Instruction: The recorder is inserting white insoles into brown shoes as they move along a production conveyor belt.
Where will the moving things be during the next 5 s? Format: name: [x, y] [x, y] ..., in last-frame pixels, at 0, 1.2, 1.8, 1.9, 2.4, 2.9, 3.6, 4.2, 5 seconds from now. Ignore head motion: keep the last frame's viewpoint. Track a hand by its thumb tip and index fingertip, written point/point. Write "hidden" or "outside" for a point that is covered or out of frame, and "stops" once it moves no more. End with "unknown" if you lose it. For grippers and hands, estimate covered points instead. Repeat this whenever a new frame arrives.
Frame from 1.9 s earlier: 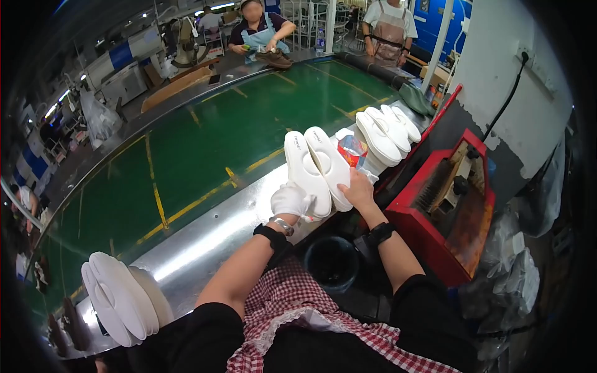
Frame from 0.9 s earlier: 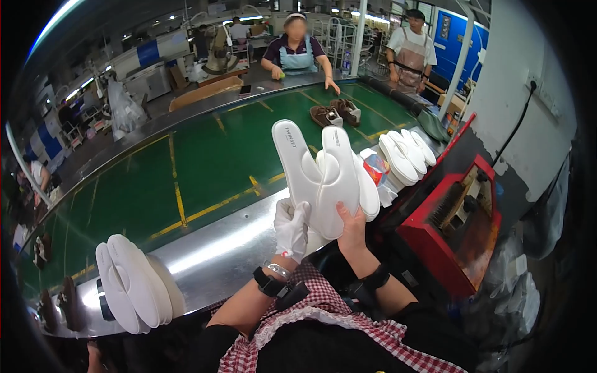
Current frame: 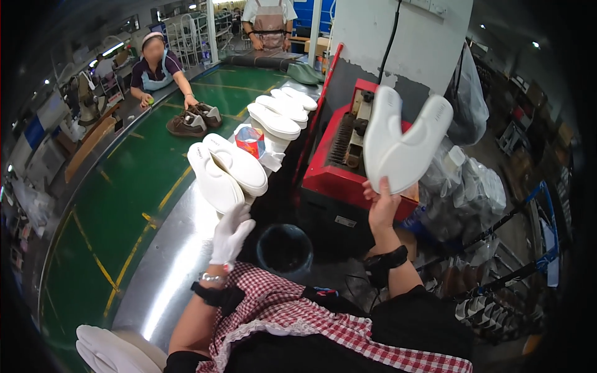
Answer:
white insole: [381, 135] [294, 138] [91, 270] [91, 280] [104, 284] [98, 286] [114, 292] stops
white insole: [418, 146] [315, 135] [116, 254] [114, 262] [128, 266] [121, 265] [128, 272] stops
brown lace-up shoe: [187, 126] [187, 126] [187, 126] [187, 126] [171, 138] [152, 152] [159, 296] [170, 294] [174, 289]
brown lace-up shoe: [204, 116] [204, 116] [204, 116] [204, 116] [189, 120] [175, 148] [160, 253] [176, 253] [176, 253]
left hand: [251, 223]/[242, 203] [227, 233]/[225, 223] [125, 277]/[124, 273] [128, 288]/[125, 285] [136, 292]/[132, 292] [133, 299]/[132, 300] [137, 294]/[133, 288] [143, 291]/[139, 286] [145, 294]/[143, 288]
right hand: [385, 176]/[373, 177] [302, 147]/[294, 154] [156, 258]/[162, 253] [151, 211]/[152, 205] [190, 141]/[192, 134] [161, 158]/[171, 149] [190, 287]/[181, 271] [160, 269]/[153, 270] [132, 263]/[133, 260]

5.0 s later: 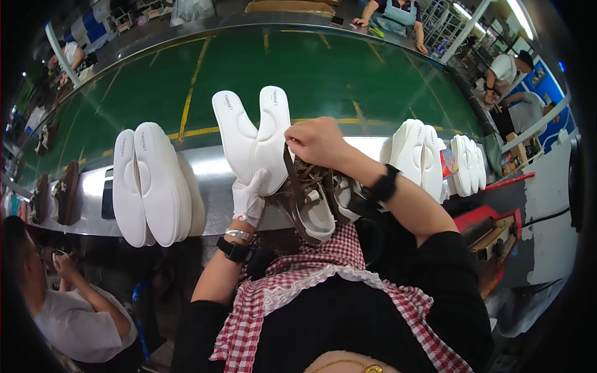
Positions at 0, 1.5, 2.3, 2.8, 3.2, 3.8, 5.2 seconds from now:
white insole: [235, 135] [231, 160] [215, 123] [306, 115] [333, 118] [300, 116] [297, 123]
white insole: [271, 140] [271, 166] [263, 133] [358, 112] [378, 162] [344, 195] [327, 223]
brown lace-up shoe: [304, 200] [306, 192] [306, 192] [306, 192] [306, 192] [293, 181] [297, 183]
left hand: [262, 169]/[263, 162] [260, 199]/[253, 185] [247, 178]/[242, 165] [289, 143]/[290, 112] [317, 180]/[318, 153] [304, 158]/[300, 153] [311, 162]/[305, 158]
right hand: [292, 141]/[294, 139] [455, 161]/[462, 144] [451, 150]/[452, 156] [345, 148]/[340, 125] [385, 186]/[394, 156] [358, 220]/[363, 201] [318, 218]/[324, 209]

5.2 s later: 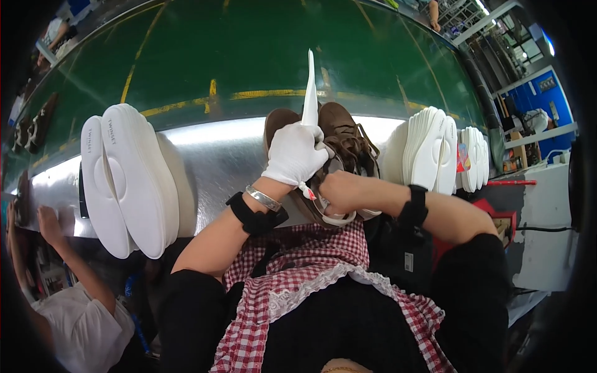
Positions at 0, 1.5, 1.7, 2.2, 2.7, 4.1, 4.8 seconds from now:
white insole: [311, 98] [428, 172] [416, 215] [399, 218] [386, 193] [379, 214] [379, 210]
white insole: [338, 217] [327, 203] stops
brown lace-up shoe: [350, 154] [353, 162] [346, 157] [354, 158] [349, 159] [355, 166] [358, 164]
left hand: [325, 149]/[317, 142] [358, 174]/[356, 144] [358, 156]/[348, 144] [364, 145]/[349, 143] [361, 150]/[353, 148] [367, 156]/[354, 156] [363, 168]/[356, 145]
right hand: [327, 211]/[334, 200] [421, 183]/[440, 158] [407, 222]/[424, 199] [390, 203]/[398, 204] [389, 230]/[407, 209] [374, 211]/[369, 199] [376, 203]/[371, 197]

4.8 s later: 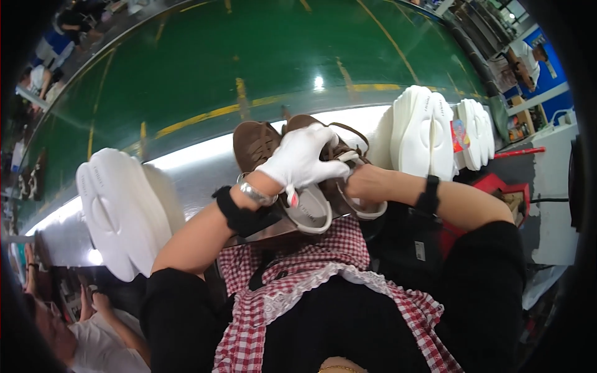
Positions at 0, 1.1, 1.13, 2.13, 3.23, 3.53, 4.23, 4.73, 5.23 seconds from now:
white insole: [369, 207] [359, 189] stops
white insole: [308, 207] hidden hidden hidden hidden hidden [304, 209] [307, 212] [312, 221]
brown lace-up shoe: [278, 175] [274, 162] [275, 162] [270, 164] [269, 157] [269, 157] [279, 177] stops
brown lace-up shoe: [336, 163] [340, 167] [340, 167] [340, 167] [314, 155] [326, 153] [335, 166] stops
left hand: [337, 169]/[326, 145] [298, 180]/[301, 172] [299, 180]/[301, 173] [311, 197]/[306, 187] [333, 199]/[338, 198] [351, 194]/[353, 189] [247, 121]/[241, 107] [235, 129]/[231, 112] [286, 211]/[289, 200]
right hand: [366, 200]/[360, 194] [311, 213]/[313, 197] [309, 213]/[309, 192] [297, 227]/[303, 193] [362, 181]/[357, 169] [377, 175]/[363, 160] [320, 234]/[322, 214] [325, 232]/[330, 216] [316, 239]/[327, 222]

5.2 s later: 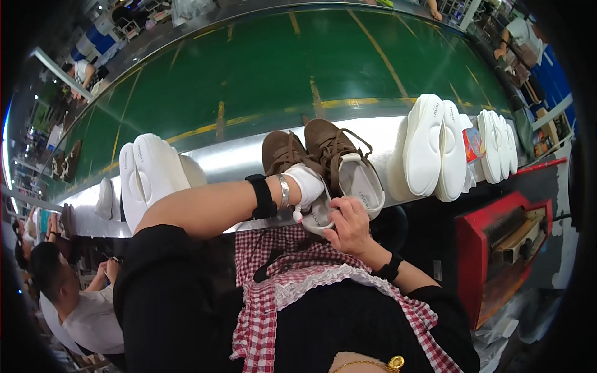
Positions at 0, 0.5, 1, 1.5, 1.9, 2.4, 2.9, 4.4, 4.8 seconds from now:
white insole: [360, 186] [360, 186] [360, 186] [341, 185] [339, 199] [340, 184] [341, 177] [233, 72] hidden
white insole: [319, 214] [315, 211] [312, 208] [308, 205] [300, 211] [304, 200] [309, 196] [207, 91] hidden
brown lace-up shoe: [294, 175] [287, 175] [288, 174] [287, 176] [269, 144] [287, 172] [284, 165] [205, 81] [213, 80]
brown lace-up shoe: [343, 166] [343, 166] [343, 166] [331, 160] [335, 132] [330, 161] [331, 154] [234, 69] [241, 70]
left hand: [300, 206]/[304, 197] [313, 229]/[319, 222] [323, 218]/[328, 211] [291, 206]/[268, 173] [275, 201]/[253, 162] [287, 199]/[267, 170] [317, 232]/[305, 220] [271, 119]/[261, 102] [247, 95]/[247, 85]
right hand: [320, 230]/[333, 217] [309, 230]/[313, 203] [312, 224]/[314, 193] [353, 177]/[359, 177] [356, 176]/[360, 153] [347, 172]/[354, 172] [330, 222]/[342, 207] [313, 178]/[312, 160] [316, 186]/[315, 166]

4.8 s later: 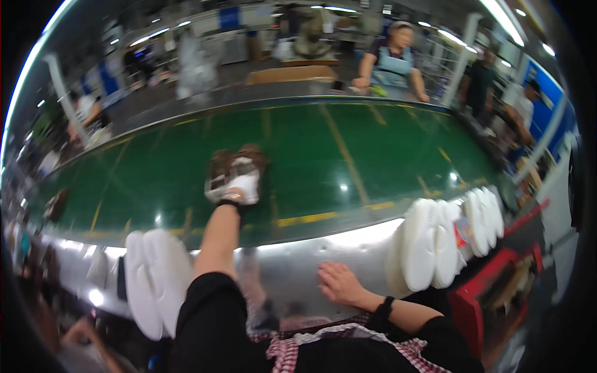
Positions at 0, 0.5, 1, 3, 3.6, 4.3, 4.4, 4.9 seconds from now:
brown lace-up shoe: [221, 175] [217, 172] [213, 170] [183, 191] stops
brown lace-up shoe: [249, 170] [245, 173] [239, 175] [205, 188] stops
left hand: [252, 196]/[252, 184] [243, 190]/[238, 182] [223, 181]/[222, 173] [364, 282]/[363, 266] [353, 274]/[350, 270] [354, 283]/[352, 277] stops
right hand: [321, 289]/[320, 272] [314, 286]/[313, 270] [313, 286]/[312, 270] [286, 292]/[287, 290] [290, 273]/[291, 277] [288, 282]/[299, 287] [292, 279]/[300, 284] [295, 285]/[293, 287]

